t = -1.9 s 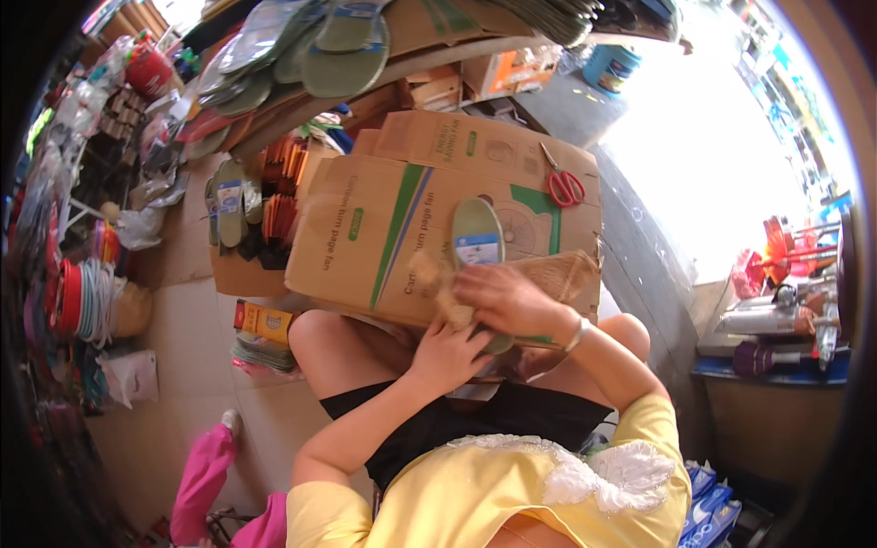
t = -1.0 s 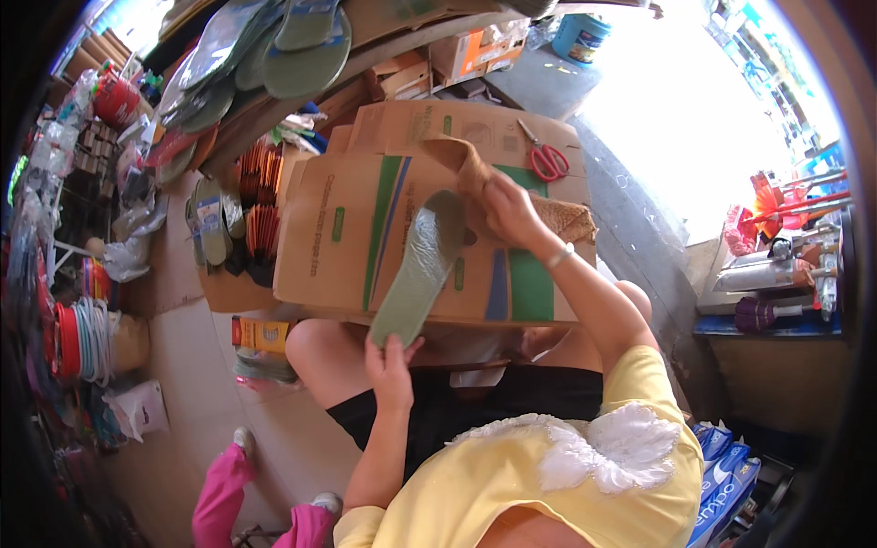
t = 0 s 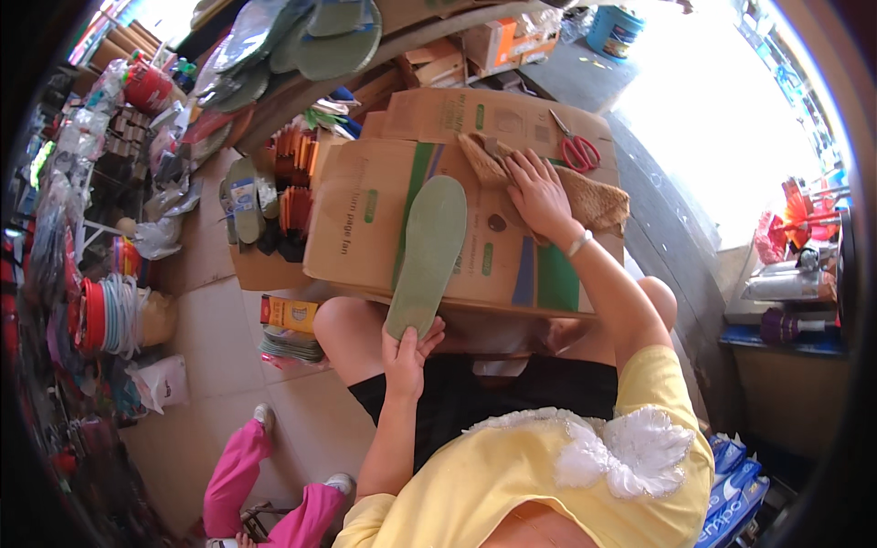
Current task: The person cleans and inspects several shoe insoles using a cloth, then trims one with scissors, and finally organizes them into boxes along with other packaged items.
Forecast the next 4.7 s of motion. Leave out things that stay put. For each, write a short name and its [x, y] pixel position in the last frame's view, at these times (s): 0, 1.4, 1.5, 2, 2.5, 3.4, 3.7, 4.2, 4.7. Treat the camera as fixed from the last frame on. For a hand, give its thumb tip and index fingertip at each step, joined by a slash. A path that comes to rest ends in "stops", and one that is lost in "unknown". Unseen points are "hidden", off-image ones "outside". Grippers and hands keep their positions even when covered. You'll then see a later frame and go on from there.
brown cleaning cloth: [548, 185] [537, 224] [510, 232] [451, 239] [535, 136] [348, 237] [265, 219] [288, 207] [288, 207]
green insole with blue label: [428, 258] [270, 21] stops
left hand: [410, 327]/[407, 310] [429, 269]/[409, 230] [472, 284]/[436, 243] [445, 266]/[433, 235] [442, 265]/[443, 247] [361, 249]/[334, 232] [259, 218]/[244, 215] [266, 216]/[253, 207] [214, 156]/[227, 162]
right hand: [512, 187]/[509, 160] [503, 221]/[501, 205] [493, 221]/[488, 206] [468, 258]/[462, 217] [560, 141]/[531, 107] [365, 258]/[340, 225] [433, 238]/[416, 212] [498, 248]/[485, 232] [494, 152]/[477, 137]

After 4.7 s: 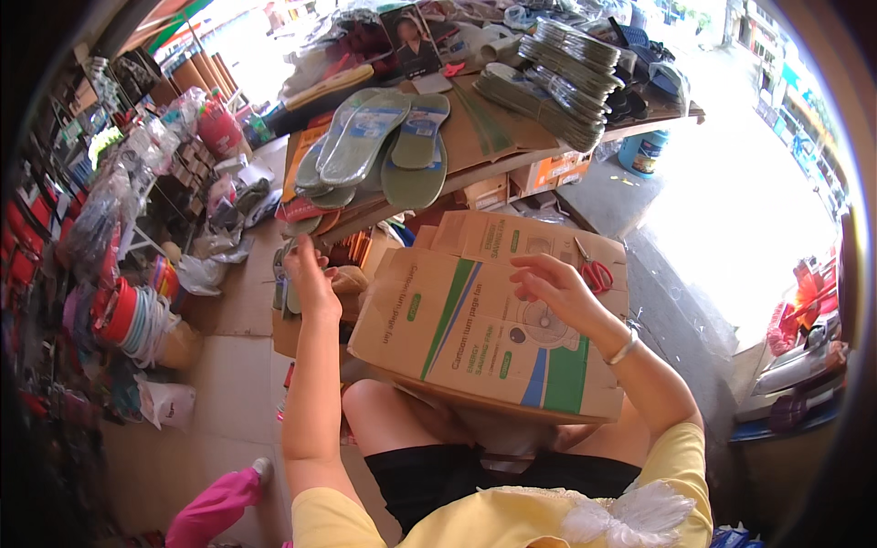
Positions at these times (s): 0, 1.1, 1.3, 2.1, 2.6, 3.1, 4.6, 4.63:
green insole with blue label: [366, 136] [395, 136] [407, 145] [465, 350] [462, 395] [450, 393] [508, 328] [508, 328]
stack of green insoles: [375, 153] [384, 147] [393, 151] [437, 320] [447, 379] [436, 367] [471, 312] [471, 311]
left hand: [303, 233]/[310, 240] [370, 162]/[328, 137] [378, 166]/[338, 138] [438, 410]/[417, 357] [443, 429]/[425, 395] [444, 412]/[410, 379] [455, 341]/[446, 318] [455, 339]/[446, 317]
right hand: [527, 280]/[516, 266] [425, 146]/[428, 161] [425, 146]/[431, 162] [487, 394]/[494, 361] [485, 401]/[502, 357] [454, 394]/[471, 339] [495, 346]/[506, 313] [496, 346]/[505, 314]

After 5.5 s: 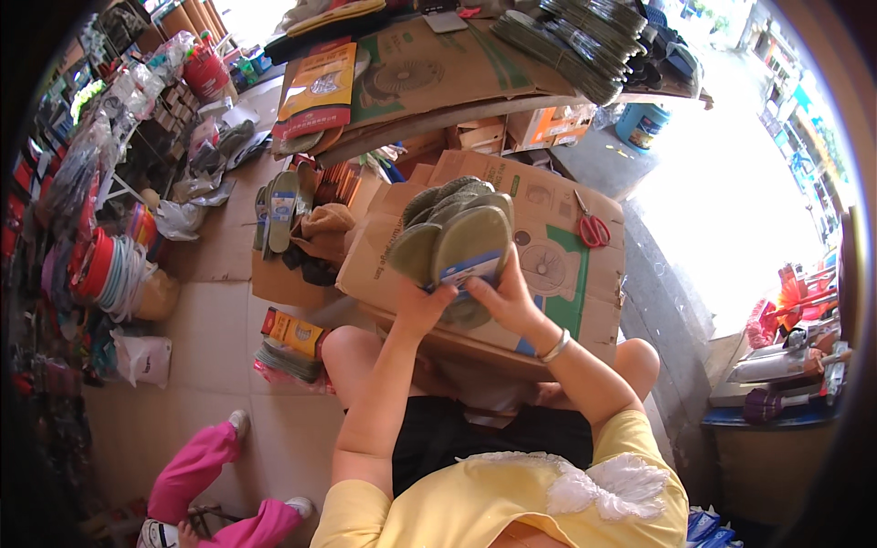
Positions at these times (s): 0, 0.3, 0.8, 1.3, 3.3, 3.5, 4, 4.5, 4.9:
green insole with blue label: [470, 258] [452, 250] [452, 282] [477, 206] hidden hidden hidden hidden hidden
stack of green insoles: [449, 244] [436, 241] [423, 303] [412, 321] [421, 316] [423, 316] [395, 346] [392, 341] [398, 336]
green insole with blue label: hidden hidden hidden hidden [422, 329] [426, 330] [487, 272] [470, 209] [475, 207]
left hand: [452, 280]/[439, 243] [454, 266]/[429, 230] [407, 294]/[410, 281] [395, 314]/[399, 306] [383, 314]/[415, 301] [378, 319]/[409, 305] [372, 336]/[368, 319] [369, 334]/[368, 315] [373, 325]/[380, 315]
right hand: [475, 277]/[486, 237] [453, 284]/[482, 226] [464, 296]/[472, 294] [488, 250]/[495, 240] [473, 360]/[486, 328] [470, 357]/[480, 334] [532, 235]/[510, 225] [449, 276]/[448, 236] [449, 272]/[450, 249]

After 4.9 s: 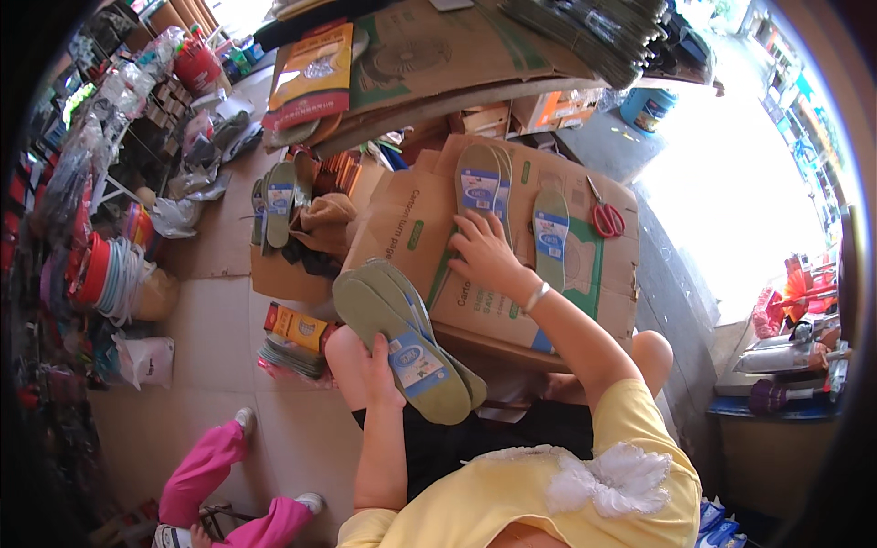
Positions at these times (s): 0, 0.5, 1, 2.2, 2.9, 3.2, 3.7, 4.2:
stack of green insoles: [404, 340] [441, 289] [438, 297] [416, 298] [416, 306] [406, 300] [414, 307] [416, 304]
green insole with blue label: [407, 353] [452, 296] [470, 290] [491, 272] [480, 204] [480, 204] hidden hidden
green insole with blue label: hidden hidden hidden hidden [422, 313] [444, 300] [498, 204] [501, 190]
green insole with blue label: hidden hidden hidden hidden hidden hidden [432, 304] [469, 233]
left hand: [376, 331]/[383, 318] [420, 283]/[413, 273] [424, 300]/[423, 281] [420, 305]/[396, 292] [394, 307]/[393, 298] stops
right hand: [453, 266]/[454, 242] [470, 328]/[483, 280] [494, 304]/[491, 293] [504, 289]/[496, 271] [456, 302]/[464, 283] [461, 299]/[463, 298] [509, 213]/[519, 200] [482, 240]/[485, 238]

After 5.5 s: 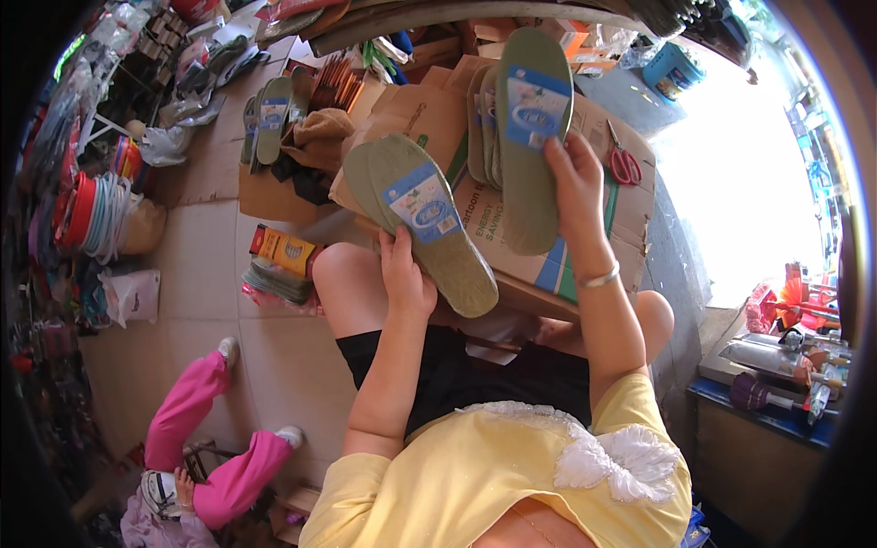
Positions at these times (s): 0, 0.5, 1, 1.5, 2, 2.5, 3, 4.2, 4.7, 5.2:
stack of green insoles: [417, 219] [429, 216] [516, 136] [520, 137] [520, 134] [513, 134] [501, 157] [543, 170] [580, 178] [596, 191]
green insole with blue label: [533, 134] [553, 141] hidden hidden hidden hidden hidden hidden hidden hidden
green insole with blue label: [429, 219] [450, 217] [541, 144] [537, 145] [532, 143] hidden hidden hidden hidden hidden
green insole with blue label: hidden [392, 191] [401, 246] [400, 245] [430, 179] [498, 134] [486, 160] hidden hidden hidden
left hand: [399, 225]/[401, 207] [409, 224]/[413, 207] [397, 225]/[437, 197] [388, 231]/[411, 216] [418, 188]/[436, 170] [495, 121]/[458, 104] [486, 164]/[472, 143] [525, 210]/[473, 155] [504, 215]/[424, 140] [512, 213]/[441, 133]
right hand: [540, 143]/[536, 135] [462, 233]/[473, 213] [549, 147]/[581, 121] [542, 172]/[571, 148] [527, 155]/[559, 136] [517, 141]/[536, 131] [488, 172]/[522, 151] [515, 203]/[521, 168] [551, 217]/[552, 140] [660, 192]/[625, 126]

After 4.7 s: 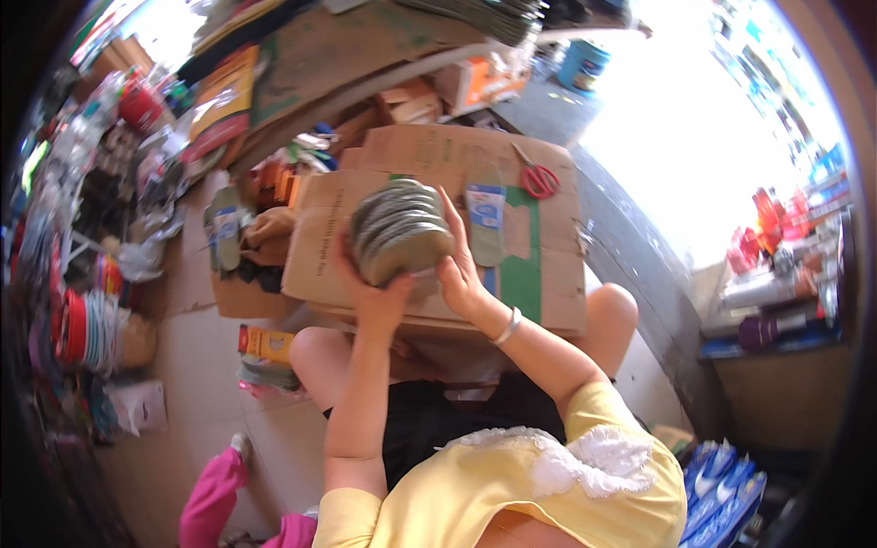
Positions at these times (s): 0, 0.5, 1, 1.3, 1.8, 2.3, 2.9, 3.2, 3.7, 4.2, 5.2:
stack of green insoles: [401, 236] [431, 237] [372, 246] [282, 280] [326, 275] [384, 244] [384, 244] [384, 244] [384, 244] [384, 244] hidden
yellow and red insole package: [222, 105] [222, 105] [222, 105] [222, 105] [222, 105] [223, 101] [214, 101] [218, 109] [210, 99] [281, 84] [402, 226]
left hand: [412, 272]/[338, 227] [418, 268]/[344, 219] [418, 265]/[351, 233] [393, 243]/[343, 221] [355, 234]/[326, 220] [226, 169]/[217, 128] [204, 174]/[196, 148] [207, 181]/[194, 151] [193, 168]/[184, 148] [269, 224]/[253, 198] [368, 310]/[335, 277]
right hand: [443, 262]/[441, 191] [540, 199]/[502, 150] [492, 227]/[466, 181] [416, 283]/[425, 225] [436, 299]/[440, 263] [443, 267]/[463, 230] [457, 269]/[462, 242] [457, 269]/[462, 245] [458, 268]/[463, 244] [412, 195]/[391, 166] [450, 208]/[436, 198]

